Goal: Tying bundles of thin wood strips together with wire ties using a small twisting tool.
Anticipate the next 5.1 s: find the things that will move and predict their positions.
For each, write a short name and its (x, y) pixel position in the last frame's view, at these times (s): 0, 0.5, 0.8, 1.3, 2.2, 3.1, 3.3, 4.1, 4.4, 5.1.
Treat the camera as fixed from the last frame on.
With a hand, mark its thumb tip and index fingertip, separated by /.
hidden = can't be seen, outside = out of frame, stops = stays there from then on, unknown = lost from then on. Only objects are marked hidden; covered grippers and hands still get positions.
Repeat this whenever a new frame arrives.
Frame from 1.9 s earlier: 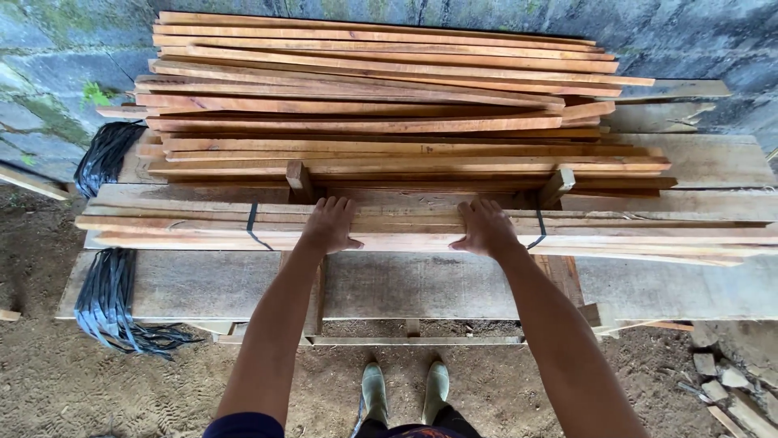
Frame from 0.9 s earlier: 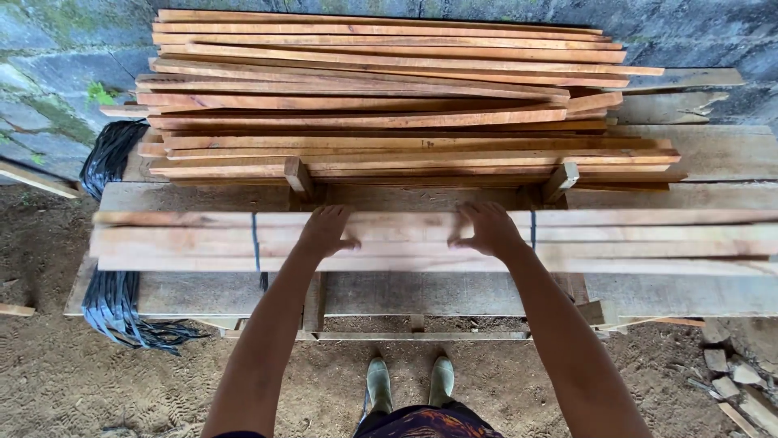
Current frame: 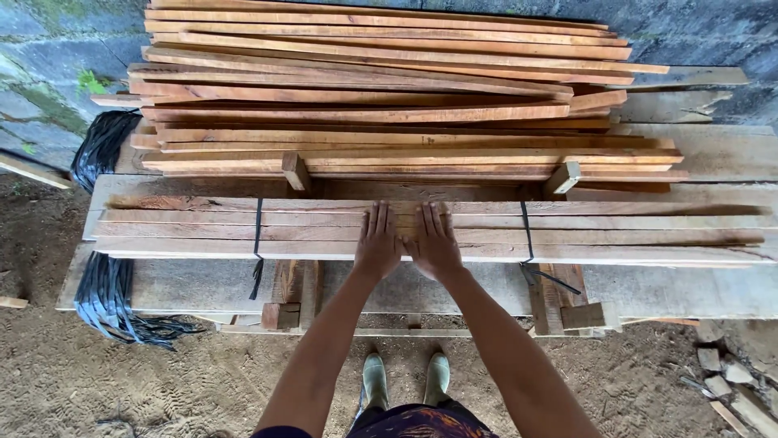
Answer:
tied bundle of pale wood strips: (411, 231) (405, 238) (398, 238) (384, 231) (400, 224) (414, 228) (413, 225) (417, 203) (416, 202) (404, 202)
left hand: (396, 241)/(390, 207) (368, 201)/(345, 214) (360, 200)/(344, 221) (344, 207)/(335, 219) (362, 227)/(350, 195) (341, 236)/(367, 215) (332, 246)/(365, 208) (338, 207)/(349, 177) (341, 210)/(358, 176) (371, 218)/(378, 178)
right hand: (405, 239)/(418, 209) (424, 209)/(444, 217) (370, 193)/(397, 218) (366, 193)/(390, 213) (410, 259)/(424, 215) (515, 251)/(505, 217) (516, 248)/(505, 212) (524, 201)/(518, 182) (505, 215)/(499, 177) (414, 218)/(426, 183)

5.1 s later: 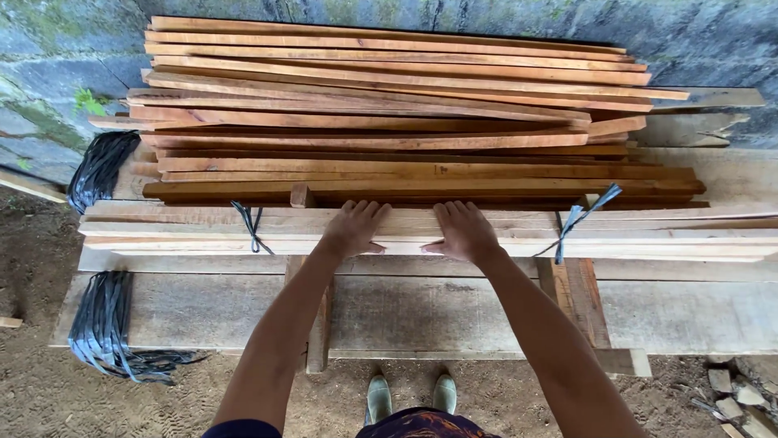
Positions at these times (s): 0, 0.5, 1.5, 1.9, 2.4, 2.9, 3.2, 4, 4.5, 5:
tied bundle of pale wood strips: (416, 231) (408, 232) (406, 230) (418, 228) (431, 232) (432, 230) (438, 232) (446, 271) (439, 251) (430, 248)
left hand: (381, 248)/(388, 206) (379, 247)/(387, 207) (376, 245)/(385, 208) (379, 244)/(382, 205) (358, 247)/(353, 209) (396, 246)/(385, 210) (399, 255)/(389, 219) (414, 283)/(398, 240) (404, 247)/(393, 217) (394, 241)/(390, 212)
right hand: (426, 249)/(439, 212) (426, 249)/(437, 209) (425, 248)/(439, 213) (454, 248)/(457, 203) (509, 251)/(514, 209) (504, 250)/(514, 212) (508, 257)/(519, 221) (511, 289)/(520, 242) (508, 252)/(517, 214) (506, 243)/(517, 216)

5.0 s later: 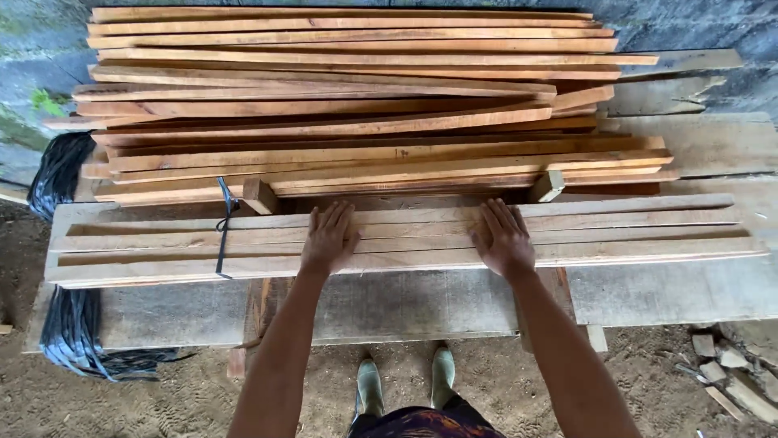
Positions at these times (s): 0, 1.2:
left hand: (359, 236)/(353, 207) (382, 271)/(379, 279)
right hand: (472, 232)/(481, 204) (447, 219)/(460, 210)

